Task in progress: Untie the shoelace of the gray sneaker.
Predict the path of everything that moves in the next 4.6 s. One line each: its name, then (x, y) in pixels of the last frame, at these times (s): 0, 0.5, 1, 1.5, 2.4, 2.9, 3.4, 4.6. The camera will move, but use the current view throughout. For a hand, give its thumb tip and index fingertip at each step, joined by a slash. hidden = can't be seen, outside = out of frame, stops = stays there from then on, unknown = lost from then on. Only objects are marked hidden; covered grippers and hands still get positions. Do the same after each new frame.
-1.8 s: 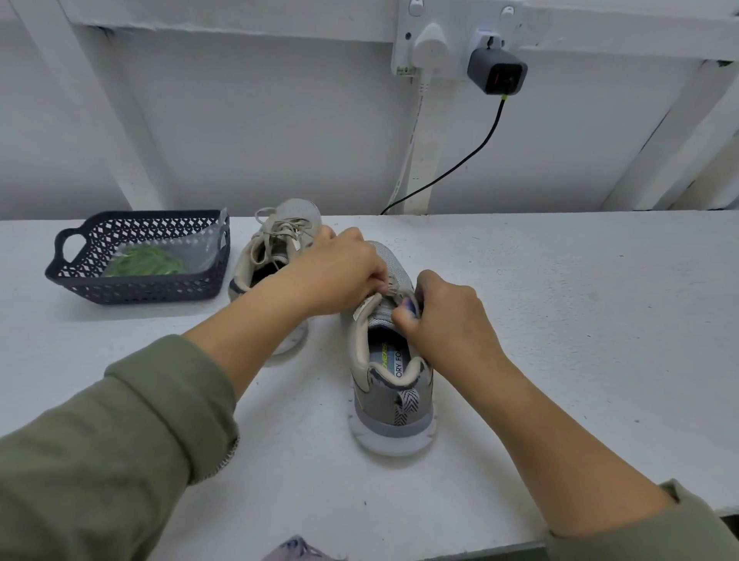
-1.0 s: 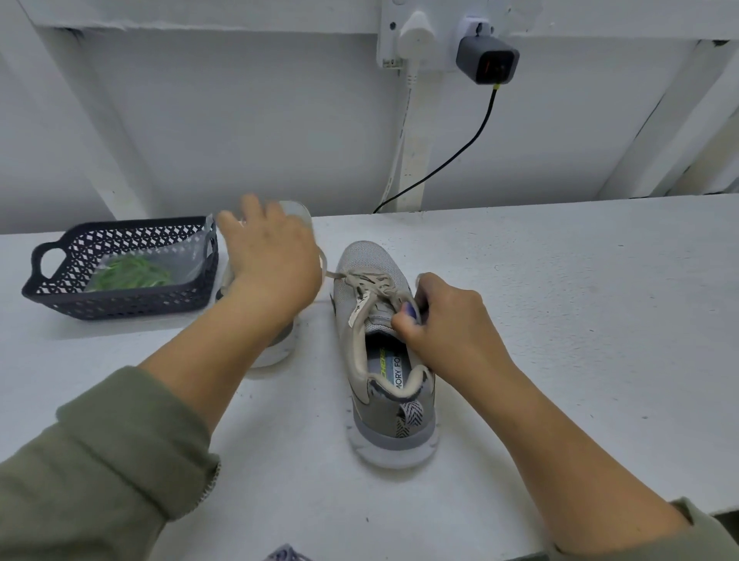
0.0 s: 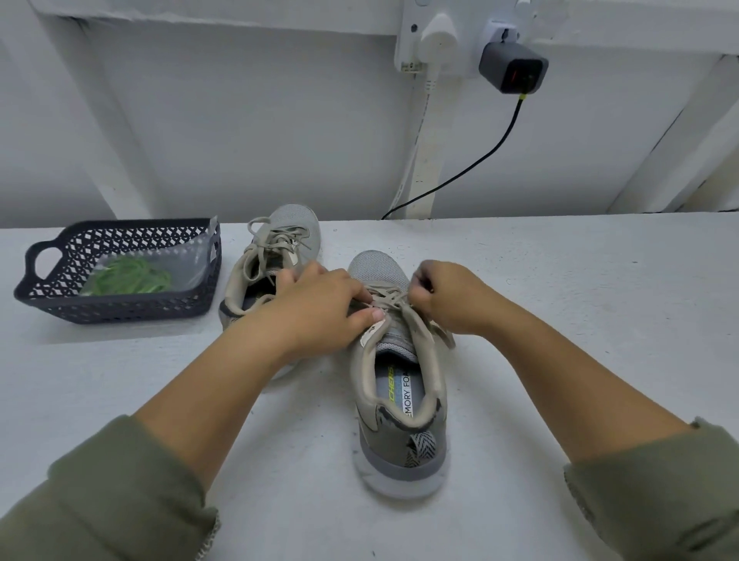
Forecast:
left hand: (386, 303)/(376, 293) (389, 306)/(375, 293) (389, 307)/(374, 294) (389, 309)/(373, 296) (389, 309)/(373, 295) (388, 310)/(372, 297) (388, 311)/(372, 298) (361, 271)/(368, 253)
right hand: (410, 287)/(413, 293) (408, 280)/(410, 288) (418, 278)/(421, 283) (424, 276)/(424, 273) (448, 273)/(443, 268) (461, 280)/(450, 267) (419, 290)/(401, 271) (386, 319)/(417, 322)

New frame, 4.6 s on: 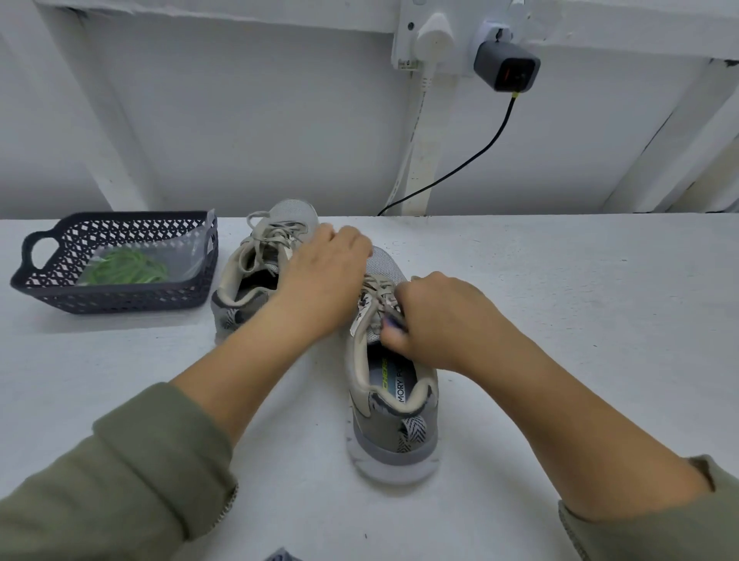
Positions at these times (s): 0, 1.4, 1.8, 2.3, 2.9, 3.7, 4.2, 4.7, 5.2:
left hand: (357, 264)/(364, 246) (328, 245)/(323, 238) (391, 294)/(384, 290) (384, 288)/(385, 285) (356, 271)/(348, 266) (352, 292)/(347, 277) (364, 288)/(354, 282) (363, 295)/(354, 284) (363, 296)/(350, 286)
right hand: (380, 310)/(411, 313) (398, 305)/(416, 310) (394, 305)/(412, 311) (393, 305)/(410, 310) (395, 306)/(413, 308) (403, 281)/(393, 283) (385, 282)/(384, 285) (380, 283)/(386, 283) (385, 281)/(380, 278)

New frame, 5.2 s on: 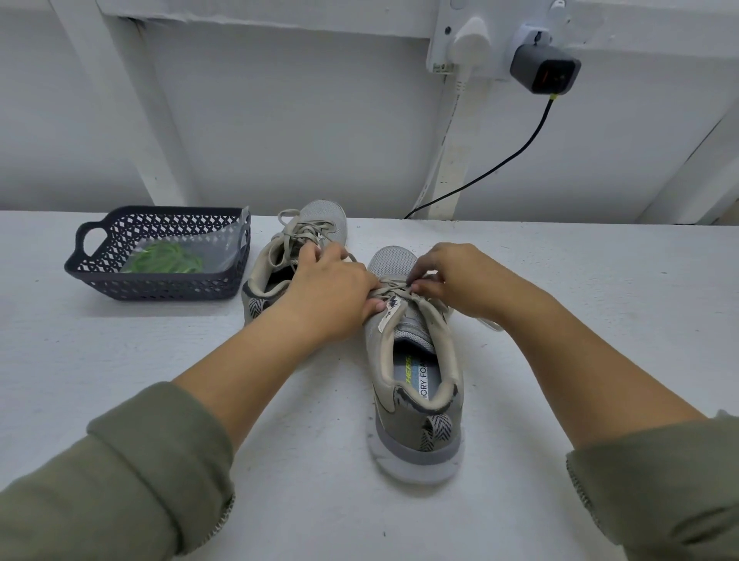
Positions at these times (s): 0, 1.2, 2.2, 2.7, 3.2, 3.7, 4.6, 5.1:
beige shoelace: (403, 290) (420, 288) (400, 292) (413, 294) stops
left hand: (389, 295)/(376, 285) (389, 296)/(381, 281) (388, 298)/(383, 280) (388, 299)/(382, 279) (388, 299)/(383, 280) (386, 299)/(382, 278) (403, 289)/(398, 290) (400, 267)/(408, 264)
right hand: (411, 282)/(406, 279) (467, 260)/(468, 260) (414, 283)/(405, 274) (452, 279)/(446, 257) (455, 282)/(444, 258) (470, 286)/(464, 269) (425, 300)/(409, 276) (426, 301)/(409, 275)

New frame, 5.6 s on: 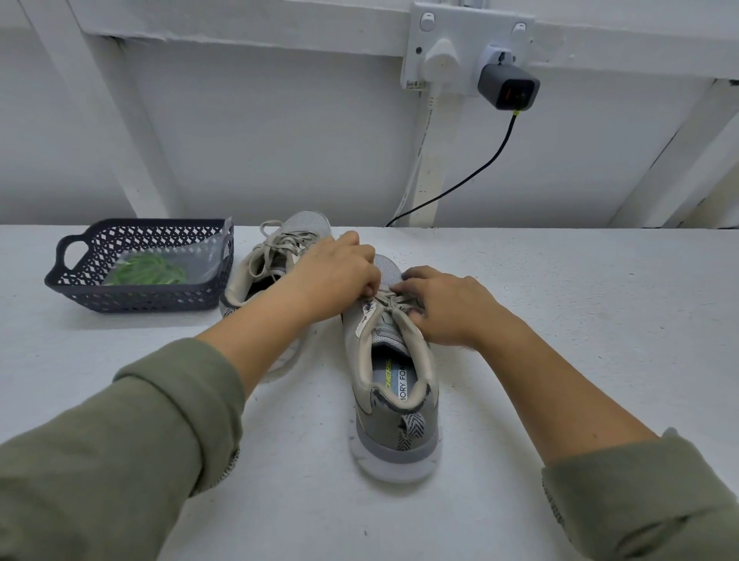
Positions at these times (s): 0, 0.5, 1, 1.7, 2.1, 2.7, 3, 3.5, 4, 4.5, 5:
beige shoelace: (389, 300) (385, 298) (373, 293) (375, 294) (387, 297) (392, 302) (378, 294) (385, 299) (372, 292) (380, 296) (382, 292)
left hand: (374, 281)/(374, 285) (371, 273)/(382, 259) (292, 248)/(298, 232) (308, 250)/(320, 224) (358, 276)/(351, 281) (379, 287)/(382, 288) (321, 263)/(337, 265) (356, 286)/(361, 285) (307, 256)/(313, 246) (322, 275)/(329, 268) (358, 292)/(353, 272)
right hand: (407, 307)/(389, 281) (407, 307)/(389, 283) (405, 305)/(390, 282) (408, 307)/(390, 283) (407, 306)/(390, 283) (407, 307)/(390, 284) (407, 307)/(391, 284) (407, 307)/(391, 284) (407, 306)/(390, 283) (403, 305)/(389, 283) (396, 284)/(387, 282)

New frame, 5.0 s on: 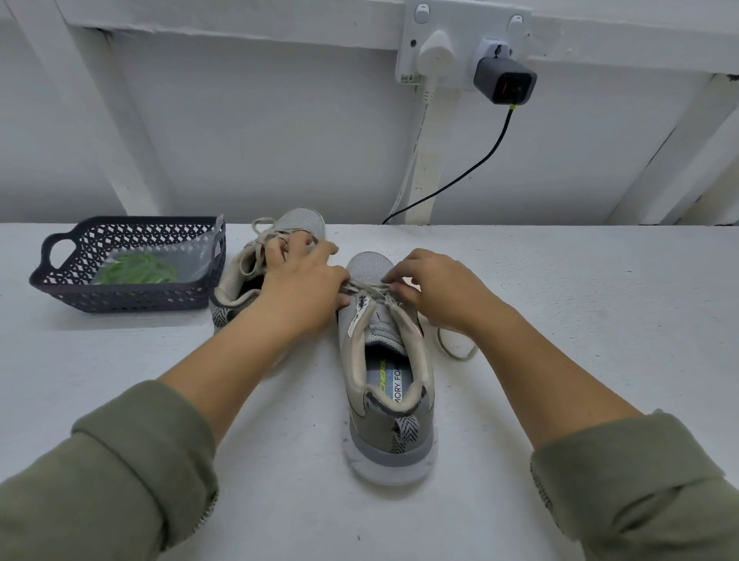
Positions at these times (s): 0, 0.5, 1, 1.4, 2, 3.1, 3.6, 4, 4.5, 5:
beige shoelace: (376, 290) (375, 291) (371, 293) (395, 296) (378, 293) (375, 295) (375, 294) (374, 295) (379, 295) (384, 293)
left hand: (352, 291)/(347, 270) (359, 298)/(349, 273) (358, 300)/(348, 272) (359, 300)/(348, 271) (358, 301)/(346, 272) (358, 300)/(345, 272) (358, 301)/(345, 274) (357, 300)/(345, 272) (359, 300)/(346, 270) (368, 276)/(366, 275)
right hand: (391, 282)/(382, 280) (393, 275)/(392, 266) (391, 279)/(376, 262) (408, 274)/(405, 276) (396, 277)/(385, 269) (390, 281)/(383, 273) (394, 278)/(388, 276) (393, 279)/(389, 275) (409, 273)/(402, 268) (408, 280)/(389, 267)

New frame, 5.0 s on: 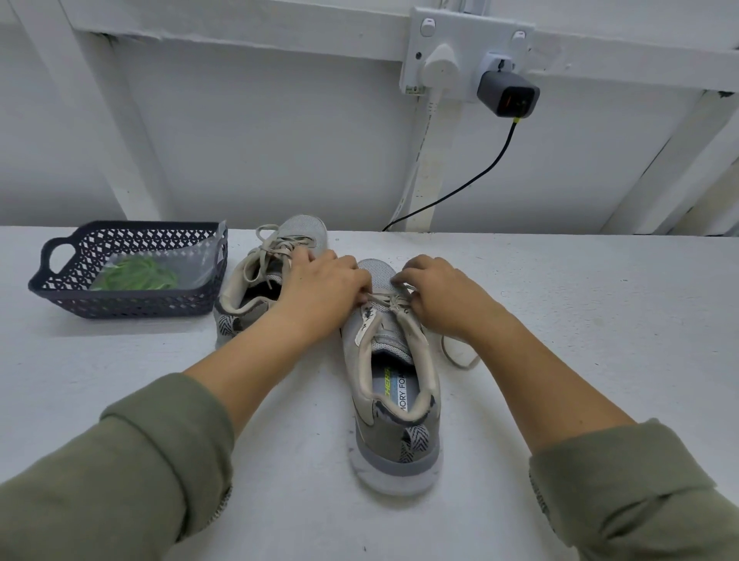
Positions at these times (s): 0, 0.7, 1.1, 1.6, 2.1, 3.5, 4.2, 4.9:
gray sneaker: (389, 375) (389, 375) (370, 365) (389, 370) stops
beige shoelace: (387, 301) (389, 300) (391, 295) (392, 299) (376, 297) (372, 296) (379, 299) (383, 301)
left hand: (371, 284)/(369, 283) (367, 274)/(364, 272) (374, 279)/(375, 269) (374, 282)/(365, 283) (321, 272)/(331, 253) (301, 255)/(302, 230) (334, 267)/(350, 245) (365, 282)/(368, 276)
right hand: (410, 288)/(392, 274) (406, 302)/(391, 275) (409, 309)/(395, 277) (415, 302)/(389, 277) (397, 314)/(388, 277) stops

